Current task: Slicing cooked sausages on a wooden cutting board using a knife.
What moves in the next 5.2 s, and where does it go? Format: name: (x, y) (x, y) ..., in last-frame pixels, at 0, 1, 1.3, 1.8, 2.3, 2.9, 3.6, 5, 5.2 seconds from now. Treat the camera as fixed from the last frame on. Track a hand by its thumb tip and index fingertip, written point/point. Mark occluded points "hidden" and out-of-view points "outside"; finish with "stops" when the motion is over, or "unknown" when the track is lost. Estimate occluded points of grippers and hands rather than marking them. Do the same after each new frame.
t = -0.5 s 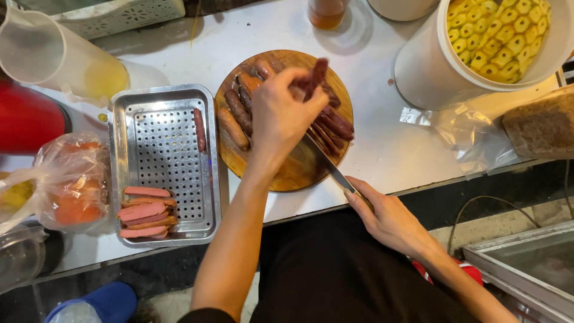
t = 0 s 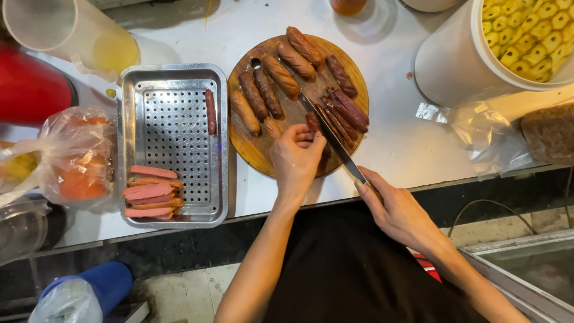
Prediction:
kitchen knife: (344, 157) (334, 163) (334, 164) (338, 168) (339, 157) (339, 157) (336, 152) (342, 155) (341, 157)
thin dark red sausage: (316, 128) (305, 136) (305, 138) (305, 137) (311, 131) (314, 131) (313, 129) hidden hidden
thick dark red sausage: (341, 76) (341, 76) (341, 76) (341, 76) (341, 76) (341, 76) (341, 76) (341, 79) (323, 135)
left hand: (317, 137)/(308, 130) (319, 162)/(309, 135) (318, 161)/(308, 136) (320, 163)/(308, 137) (323, 160)/(314, 133) (324, 157)/(315, 133) (325, 156)/(315, 132) (325, 90)/(337, 68) (309, 133)/(316, 125)
right hand: (360, 187)/(352, 168) (353, 197)/(347, 174) (351, 197)/(345, 175) (359, 204)/(352, 181) (358, 192)/(353, 173) (358, 194)/(353, 174) (353, 187)/(347, 167) (367, 190)/(359, 174) (362, 189)/(354, 172)

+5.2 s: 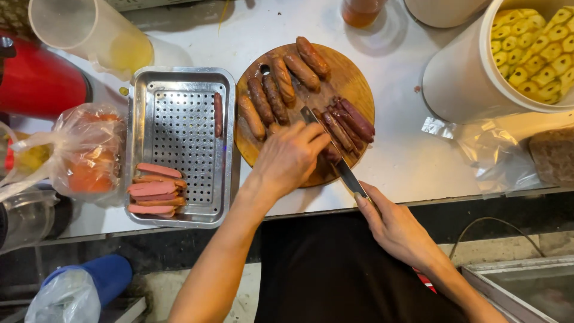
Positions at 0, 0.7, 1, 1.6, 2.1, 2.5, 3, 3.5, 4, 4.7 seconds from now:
kitchen knife: (343, 170) (335, 165) (333, 168) (339, 176) (331, 164) (336, 163) (331, 168) (333, 168) (329, 162) (346, 151)
thick dark red sausage: (326, 147) (311, 143) (309, 143) (315, 140) (315, 140) (315, 140) (317, 139) (318, 137) (317, 134) (320, 129)
left hand: (313, 145)/(321, 137) (316, 170)/(310, 147) (318, 169)/(310, 143) (319, 170)/(311, 143) (319, 170)/(311, 145) (317, 168)/(309, 145) (318, 169)/(312, 145) (315, 164)/(313, 145) (319, 168)/(312, 144) (323, 158)/(317, 142)
right hand: (362, 202)/(356, 184) (348, 200)/(346, 180) (347, 202)/(345, 182) (355, 214)/(350, 193) (344, 197)/(341, 179) (348, 201)/(348, 181) (346, 205)/(344, 185) (350, 210)/(347, 188) (341, 196)/(338, 178) (358, 194)/(360, 166)

